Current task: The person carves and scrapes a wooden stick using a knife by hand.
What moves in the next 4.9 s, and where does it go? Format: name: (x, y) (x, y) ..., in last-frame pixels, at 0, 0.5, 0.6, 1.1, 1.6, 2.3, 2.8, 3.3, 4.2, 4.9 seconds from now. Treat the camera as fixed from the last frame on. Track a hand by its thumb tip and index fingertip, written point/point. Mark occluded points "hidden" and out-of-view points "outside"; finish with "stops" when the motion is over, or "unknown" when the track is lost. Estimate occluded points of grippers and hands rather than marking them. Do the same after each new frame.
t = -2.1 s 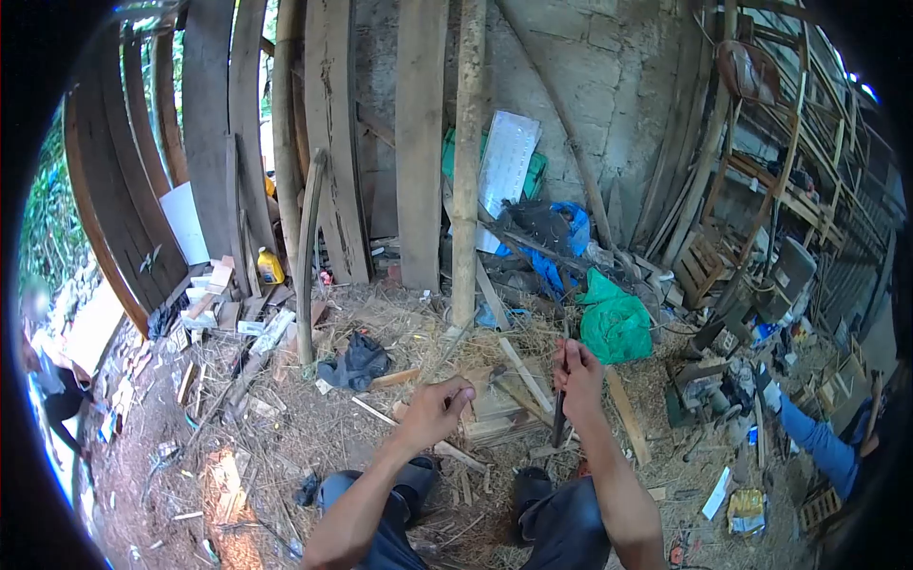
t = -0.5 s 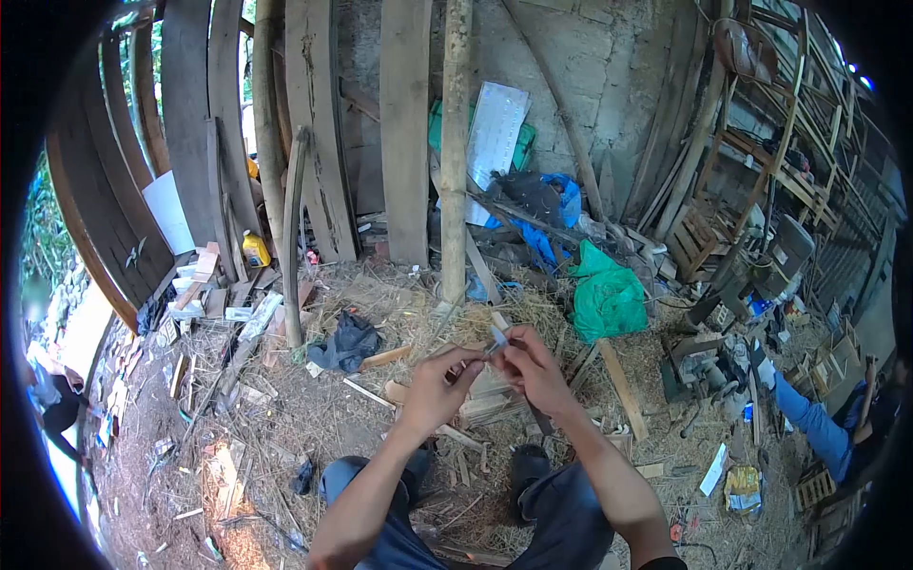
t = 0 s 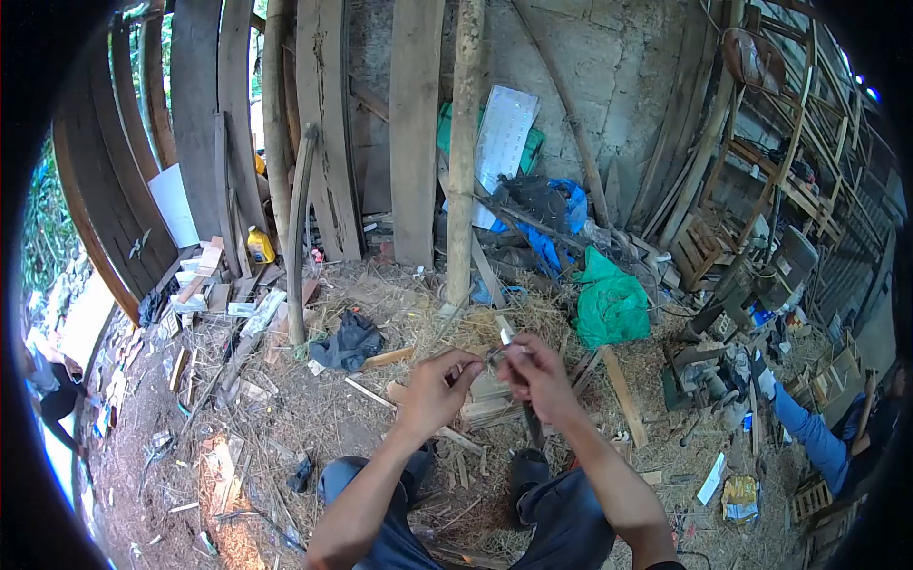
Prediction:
dark metal knife: (522, 382) (545, 391) (529, 395) (528, 392) (564, 376) (557, 380) (529, 391) (550, 378) (545, 380) (523, 388)
thin wooden stick: (481, 361) (482, 363) (483, 363) (486, 357) (461, 358) (471, 364) (487, 359) (472, 359) (488, 366) (480, 364)
left hand: (479, 371)/(478, 364) (478, 376)/(478, 370) (480, 374)/(480, 368) (478, 374)/(483, 365) (456, 368)/(456, 362) (464, 376)/(464, 367) (475, 373)/(479, 366) (469, 364)/(468, 360) (486, 377)/(483, 369) (475, 372)/(473, 366)
right hand: (516, 348)/(509, 348) (538, 338)/(534, 342) (517, 349)/(515, 353) (511, 349)/(507, 355) (566, 328)/(560, 323) (551, 329)/(540, 333) (514, 351)/(504, 357) (550, 331)/(541, 344) (528, 339)/(521, 347) (513, 350)/(502, 347)

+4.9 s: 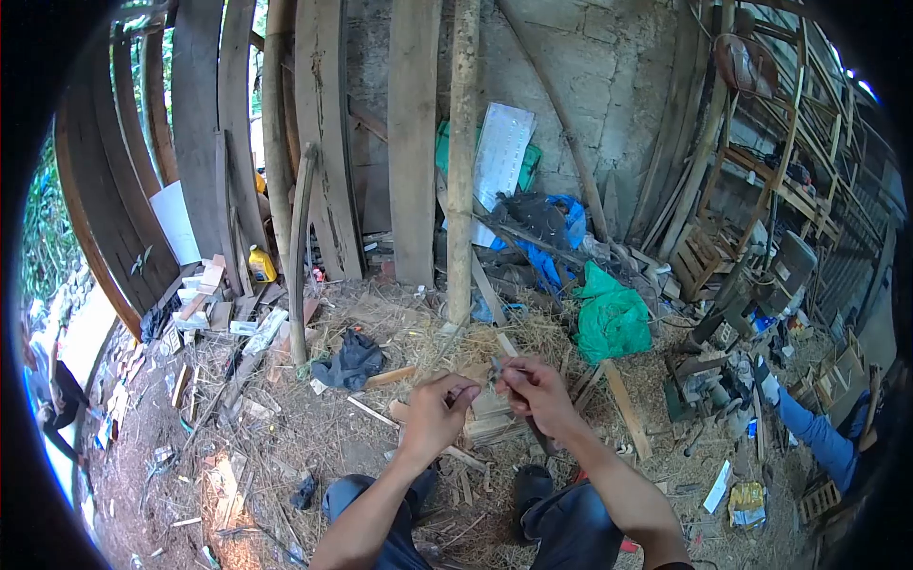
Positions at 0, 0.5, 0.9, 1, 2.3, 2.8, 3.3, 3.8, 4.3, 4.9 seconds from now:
dark metal knife: (524, 406) (583, 385) (523, 410) (521, 409) (566, 396) (526, 407) (547, 401) (586, 386) (518, 397) (523, 402)
thin wooden stick: (481, 383) (462, 382) (483, 379) (485, 380) (467, 390) (462, 379) (416, 355) (458, 407) (478, 378) (488, 383)
left hand: (476, 391)/(474, 386) (458, 389)/(455, 386) (477, 384)/(475, 381) (481, 385)/(479, 382) (461, 394)/(462, 390) (462, 370)/(459, 366) (415, 351)/(415, 348) (457, 416)/(459, 410) (472, 381)/(475, 379) (486, 389)/(490, 385)
right hand: (513, 369)/(502, 367) (588, 334)/(578, 337) (508, 373)/(494, 366) (504, 373)/(490, 367) (566, 342)/(558, 346) (488, 393)/(490, 381) (523, 399)/(527, 391) (573, 342)/(579, 324) (504, 382)/(499, 383) (497, 385)/(505, 379)

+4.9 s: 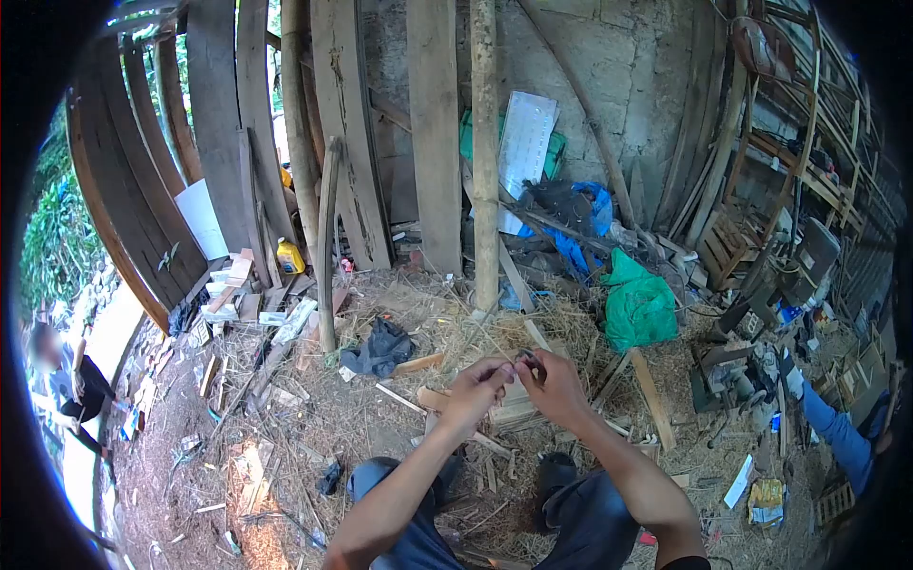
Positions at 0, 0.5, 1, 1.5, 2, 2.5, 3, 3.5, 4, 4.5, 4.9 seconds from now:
dark metal knife: (546, 385) (570, 379) (579, 374) (553, 392) (565, 383) (624, 386) (551, 385) (570, 389) (562, 391) (578, 382) (572, 375)
left hand: (510, 371)/(514, 368) (490, 379)/(491, 366) (501, 374)/(503, 366) (517, 371)/(518, 373) (525, 377)/(529, 381) (500, 368)/(508, 376) (509, 368)/(516, 373) (503, 367)/(510, 376) (519, 374)/(523, 383) (504, 370)/(509, 382) (504, 375)/(507, 376)
right hand: (521, 367)/(529, 362) (538, 363)/(543, 360) (553, 347)/(551, 349) (532, 357)/(523, 357) (547, 350)/(543, 361) (631, 330)/(623, 328) (528, 352)/(522, 352) (546, 352)/(539, 354) (537, 353)/(536, 369) (558, 346)/(558, 355) (555, 347)/(554, 339)

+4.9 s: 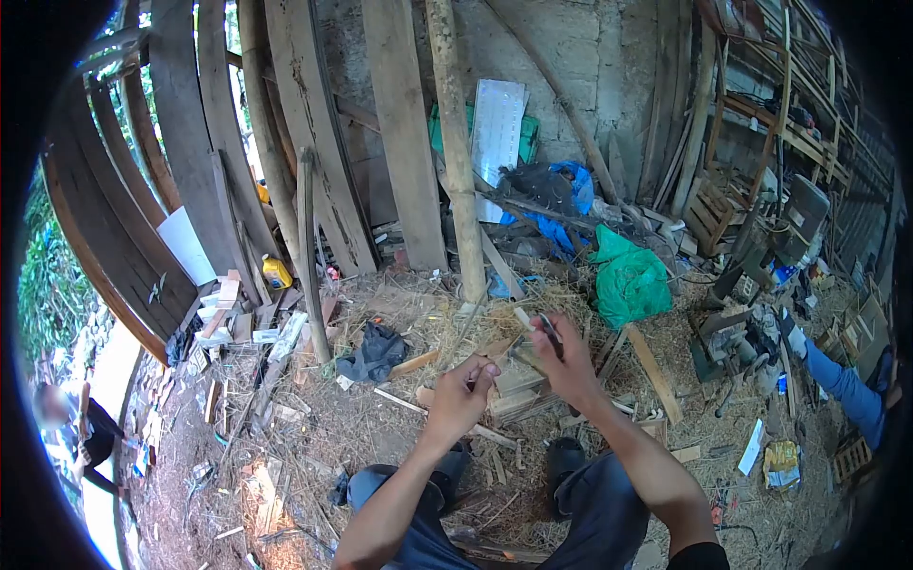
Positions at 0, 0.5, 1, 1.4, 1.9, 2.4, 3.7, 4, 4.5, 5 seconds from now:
dark metal knife: (561, 362) (535, 382) (569, 358) (546, 380) (538, 387) (595, 366) (559, 373) (539, 382) (584, 351) (568, 369)
right hand: (539, 334)/(538, 327) (515, 357)/(510, 353) (557, 313)/(550, 316) (520, 341)/(515, 345) (512, 352)/(502, 355) (583, 321)/(574, 320) (533, 330)/(526, 337) (518, 347)/(513, 354) (577, 304)/(568, 306) (548, 324)/(539, 330)

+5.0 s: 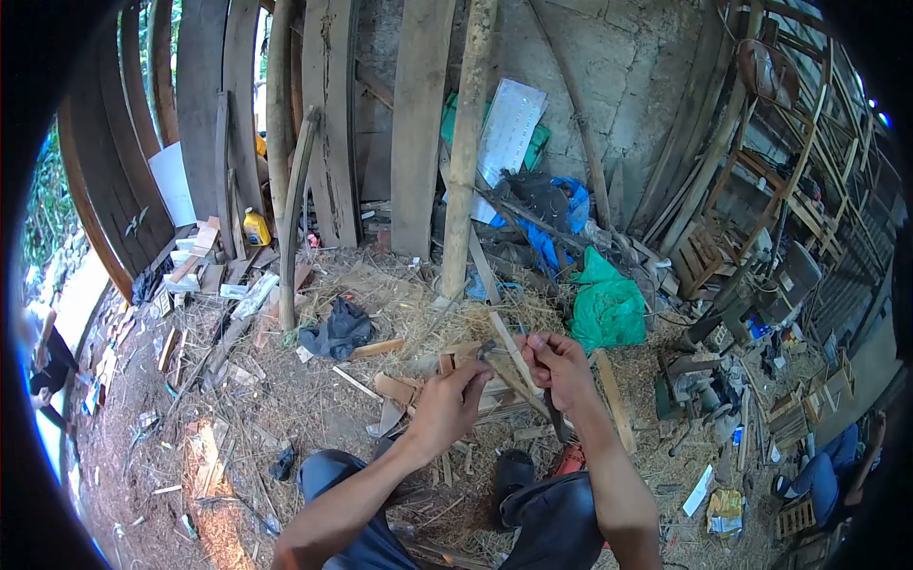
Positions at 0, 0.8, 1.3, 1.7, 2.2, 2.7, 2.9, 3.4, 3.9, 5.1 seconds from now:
dark metal knife: (546, 388) (534, 392) (547, 391) (568, 388) (565, 369) (499, 385) (534, 367) (542, 369) (501, 392) (563, 367)
thin wooden stick: (491, 366) (497, 358) (503, 365) (467, 360) (456, 369) (458, 363) (454, 370) (461, 369) (464, 365) (458, 371)
left hand: (485, 377)/(485, 372) (491, 373)/(491, 366) (499, 378)/(499, 372) (464, 368)/(460, 369) (449, 377)/(451, 375) (452, 368)/(455, 372) (452, 374)/(456, 381) (457, 376)/(458, 373) (459, 372)/(459, 367) (453, 379)/(455, 375)
right hand: (534, 338)/(523, 342) (514, 347)/(504, 354) (526, 348)/(518, 352) (559, 342)/(549, 337) (566, 315)/(557, 318) (477, 349)/(467, 349) (527, 323)/(516, 324) (535, 321)/(526, 323) (479, 357)/(472, 358) (566, 316)/(560, 311)

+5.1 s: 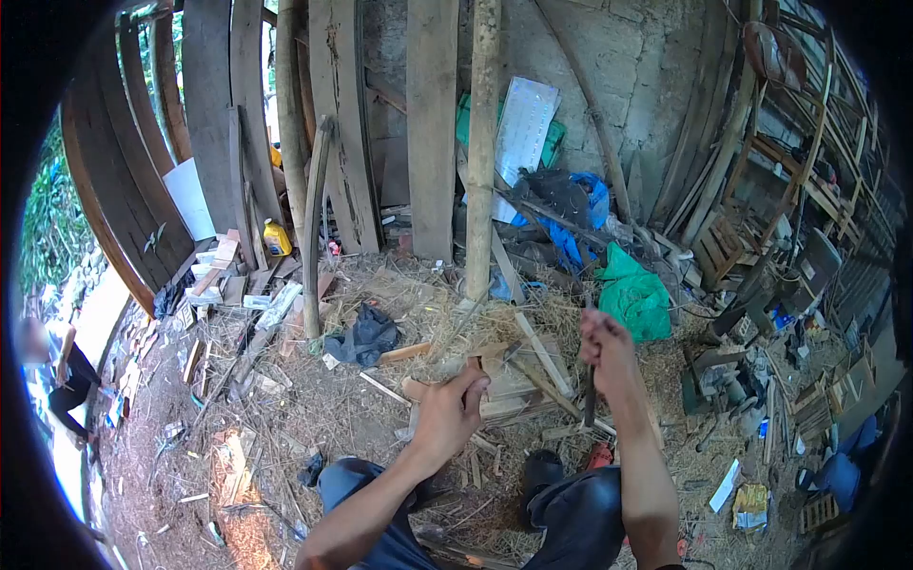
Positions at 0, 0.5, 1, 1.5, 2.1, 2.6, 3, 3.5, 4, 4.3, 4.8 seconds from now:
dark metal knife: (591, 368) (589, 364) (549, 376) (571, 376) (566, 379) (559, 386) (579, 377) (524, 392) (546, 378) (593, 368) (557, 379)
thin wooden stick: (486, 376) (488, 381) (489, 367) (487, 372) (488, 377) (493, 376) (463, 352) (456, 351) (397, 324) (378, 326) (454, 358)
left hand: (482, 385)/(483, 380) (485, 389)/(488, 385) (487, 376)/(486, 372) (481, 385)/(483, 379) (484, 385)/(486, 381) (487, 383)/(488, 380) (462, 360)/(467, 357) (455, 345)/(455, 342) (390, 315)/(394, 313) (372, 319)/(378, 319) (455, 351)/(452, 341)
right hand: (592, 316)/(586, 311) (593, 306)/(587, 306) (536, 332)/(528, 330) (555, 323)/(547, 331) (553, 330)/(546, 336) (539, 337)/(532, 344) (553, 343)/(558, 341) (487, 382)/(486, 376) (518, 369)/(520, 364) (576, 327)/(572, 331) (523, 366)/(530, 364)

